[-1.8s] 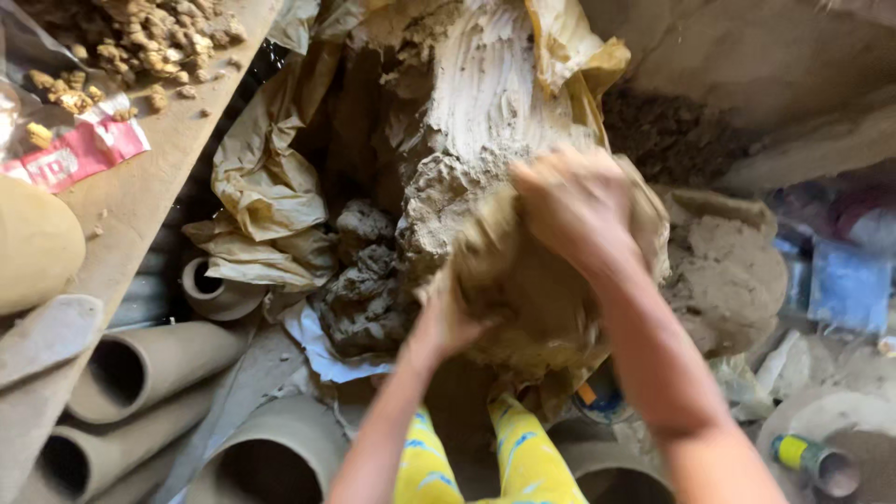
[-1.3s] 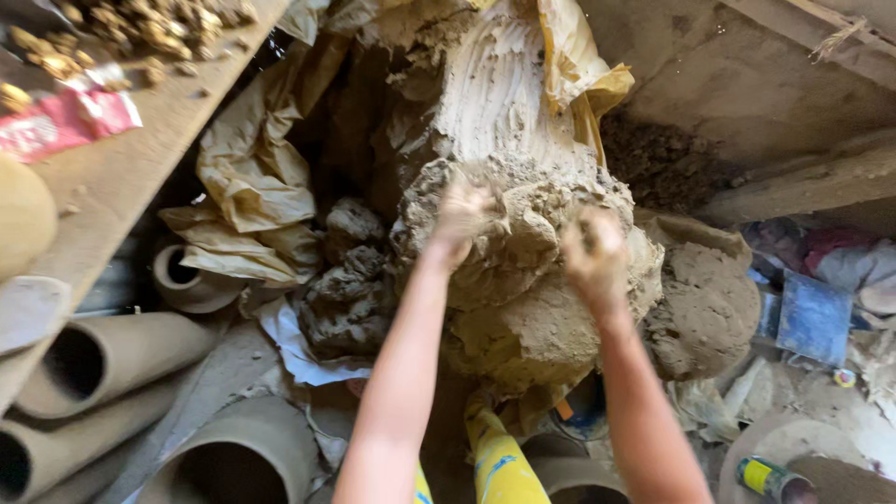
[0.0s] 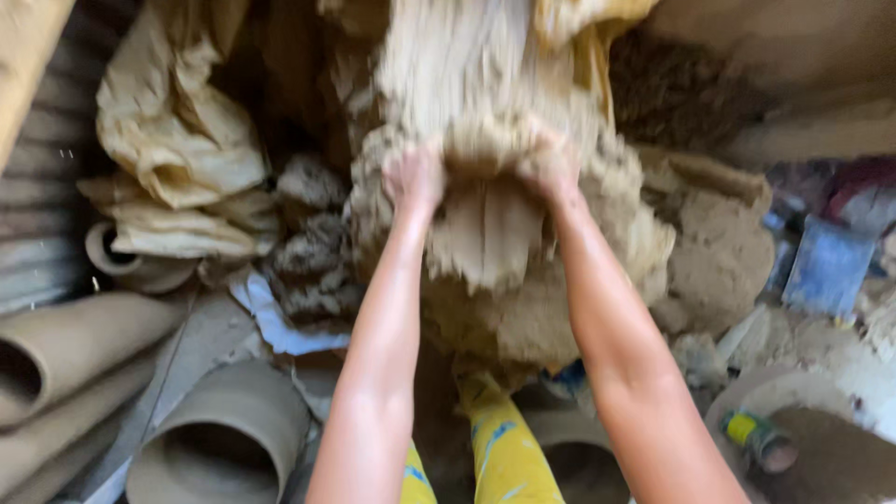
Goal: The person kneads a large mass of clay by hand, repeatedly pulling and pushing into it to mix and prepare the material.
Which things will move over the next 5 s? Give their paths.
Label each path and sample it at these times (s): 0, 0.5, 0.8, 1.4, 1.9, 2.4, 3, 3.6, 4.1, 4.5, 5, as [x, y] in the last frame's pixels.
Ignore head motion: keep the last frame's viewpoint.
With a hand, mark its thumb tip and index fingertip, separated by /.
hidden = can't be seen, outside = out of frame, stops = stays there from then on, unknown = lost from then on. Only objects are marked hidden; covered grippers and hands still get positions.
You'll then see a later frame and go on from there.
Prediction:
roll-shaped lump of wet clay: [487, 175] [490, 300] [483, 303] [488, 209] [482, 306] [468, 245] [481, 297] [463, 271] [472, 279] [495, 339] [463, 242]
left hand: [429, 171]/[436, 161] [477, 360]/[462, 263] [449, 303]/[459, 278] [438, 198]/[445, 180] [445, 323]/[457, 285] [427, 214]/[435, 202] [472, 341]/[463, 244] [427, 249]/[441, 229] [437, 252]/[440, 248] [467, 374]/[431, 323] [408, 274]/[395, 202]
right hand: [509, 160]/[514, 129] [508, 379]/[520, 340] [490, 345]/[538, 291] [523, 199]/[528, 180] [479, 372]/[534, 315] [508, 226]/[512, 210] [488, 369]/[513, 317] [506, 266]/[508, 239] [530, 281]/[526, 277] [536, 329]/[537, 327] [520, 260]/[516, 238]

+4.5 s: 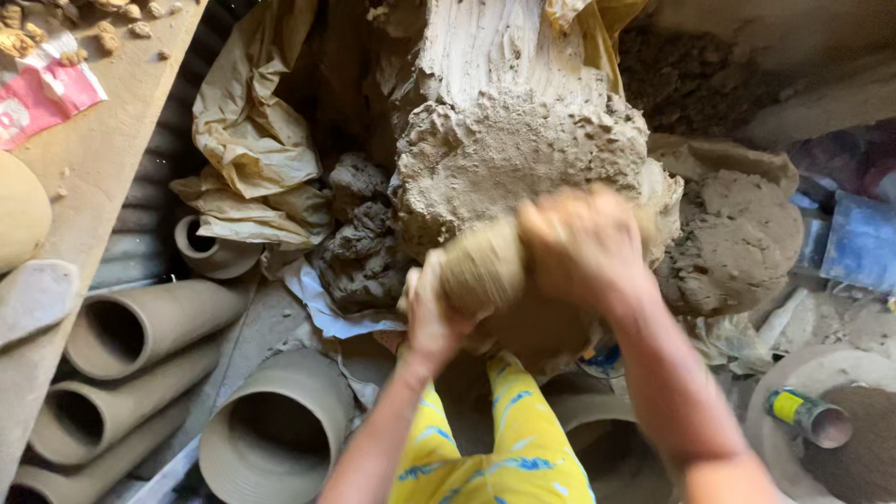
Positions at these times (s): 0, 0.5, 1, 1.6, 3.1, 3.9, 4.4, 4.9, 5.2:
roll-shaped lump of wet clay: [504, 263] [470, 185] [486, 210] [478, 176] [492, 166] [472, 174] [486, 186] [474, 227] [467, 193]
left hand: [479, 308]/[444, 261] [420, 226]/[406, 155] [484, 264]/[459, 183] [430, 159]/[438, 158] [487, 195]/[461, 103] [424, 161]/[433, 147] [462, 223]/[452, 144] [447, 231]/[447, 210] [424, 174]/[430, 166]
right hand: [541, 240]/[541, 236] [523, 192]/[518, 172] [494, 271]/[527, 178] [493, 155]/[510, 142] [504, 104]/[518, 109] [495, 141]/[501, 127] [479, 239]/[508, 195] [474, 261]/[513, 203] [496, 167]/[503, 162]

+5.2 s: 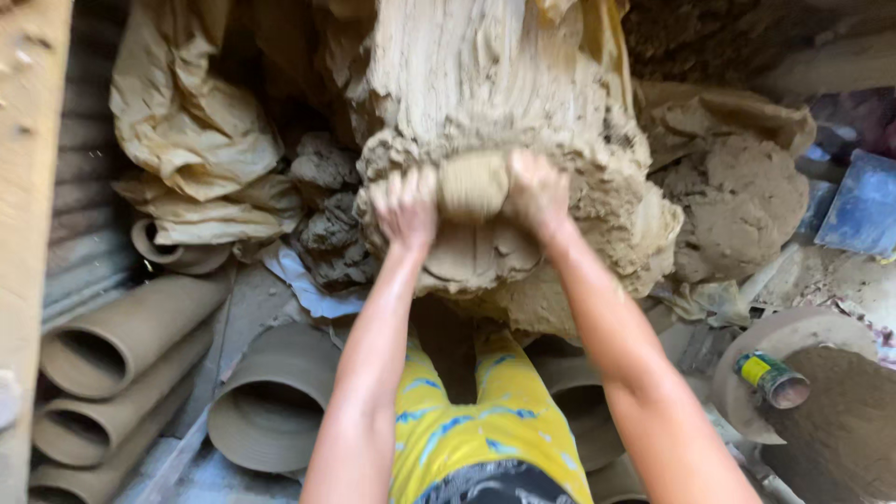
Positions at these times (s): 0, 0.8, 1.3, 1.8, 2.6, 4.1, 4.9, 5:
roll-shaped lump of wet clay: [472, 203] [493, 158] [497, 138] [479, 203] [465, 230] [512, 109] [531, 80] [528, 122]
left hand: [418, 177]/[426, 167] [446, 153]/[451, 111] [445, 147]/[451, 105] [459, 262]/[442, 179] [439, 235]/[444, 194] [482, 93]/[481, 47] [484, 76]/[468, 7] [504, 135]/[473, 42]
right hand: [508, 169]/[517, 165] [494, 204]/[471, 166] [504, 163]/[493, 149] [881, 252]/outside [470, 294]/[519, 212] [556, 128]/[599, 64] [660, 211]/[696, 188] [824, 196]/[887, 178]

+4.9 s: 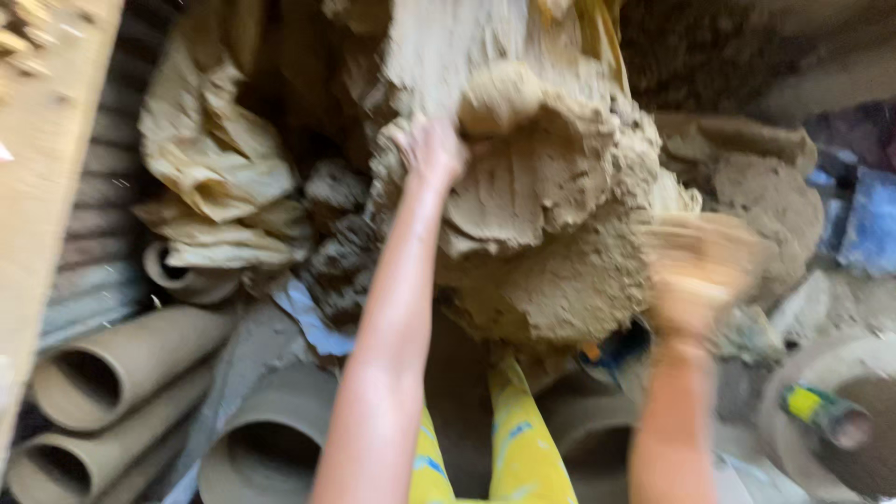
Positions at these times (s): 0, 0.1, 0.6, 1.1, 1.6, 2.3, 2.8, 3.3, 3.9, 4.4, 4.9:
roll-shaped lump of wet clay: [511, 147] [510, 179] [489, 236] [477, 248] [499, 152] [516, 249] [502, 206] [484, 244] [510, 227] [491, 287] [499, 191]
left hand: [471, 145]/[455, 94] [491, 191]/[460, 118] [525, 315]/[460, 227] [441, 259]/[453, 227] [443, 144]/[448, 131] [442, 304]/[416, 241] [505, 205]/[465, 104] [453, 244]/[455, 215] [475, 265]/[472, 181] [467, 290]/[471, 261] [448, 173]/[455, 159]
right hand: [629, 244]/[657, 224] [760, 221]/[810, 204] [499, 143]/[541, 167] [485, 302]/[529, 218] [537, 140]/[543, 127] [495, 195]/[492, 194] [507, 147]/[531, 135] [514, 261]/[523, 212] [527, 248]/[549, 211] [516, 324]/[537, 260] [524, 168]/[535, 158]

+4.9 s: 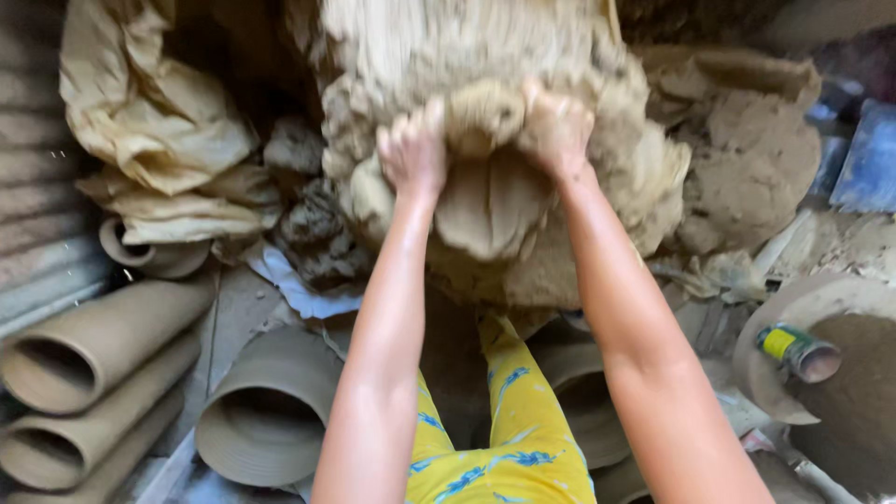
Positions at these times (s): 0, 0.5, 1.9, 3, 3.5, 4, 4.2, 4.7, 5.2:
roll-shaped lump of wet clay: [484, 147] [494, 147] [473, 148] [474, 154] [476, 151] [484, 130] [459, 189] [477, 187] [476, 185]
left hand: [425, 125]/[432, 108] [450, 149]/[444, 111] [427, 147]/[432, 110] [423, 151]/[434, 115] [429, 147]/[435, 91] [444, 138]/[447, 76] [477, 218]/[464, 154] [486, 254]/[458, 181] [496, 260]/[459, 180]
right hand: [514, 119]/[527, 106] [486, 206]/[474, 179] [442, 213]/[447, 212] [465, 221]/[461, 199] [503, 238]/[508, 229] [707, 83]/[740, 44] [454, 71]/outside [670, 176]/[687, 158] [768, 137]/[807, 107]

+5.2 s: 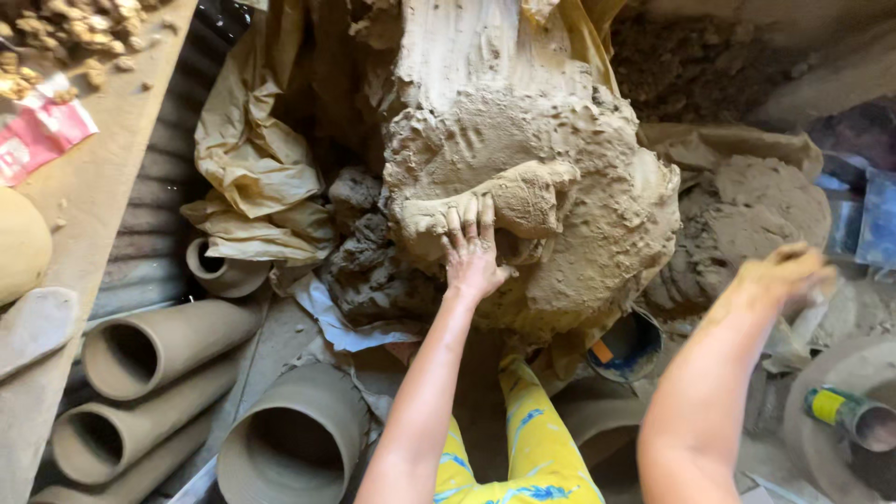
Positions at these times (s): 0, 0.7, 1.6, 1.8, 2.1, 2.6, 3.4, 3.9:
roll-shaped lump of wet clay: [497, 207] [495, 247] [503, 251] [501, 269] [498, 266] [512, 225] [495, 165] [487, 232]
left hand: [513, 275]/[484, 201] [498, 267]/[496, 218] [500, 291]/[495, 209] [481, 297]/[482, 241] [474, 255]/[479, 236] [479, 218]/[484, 206] [478, 223]/[450, 132] [459, 262]/[454, 206]
right hand: [704, 142]/[729, 124] [505, 313]/[539, 237] [533, 308]/[544, 254] [508, 324]/[546, 259] [526, 270]/[536, 236] [549, 223]/[555, 210] [531, 185]/[520, 171] [490, 285]/[530, 207]

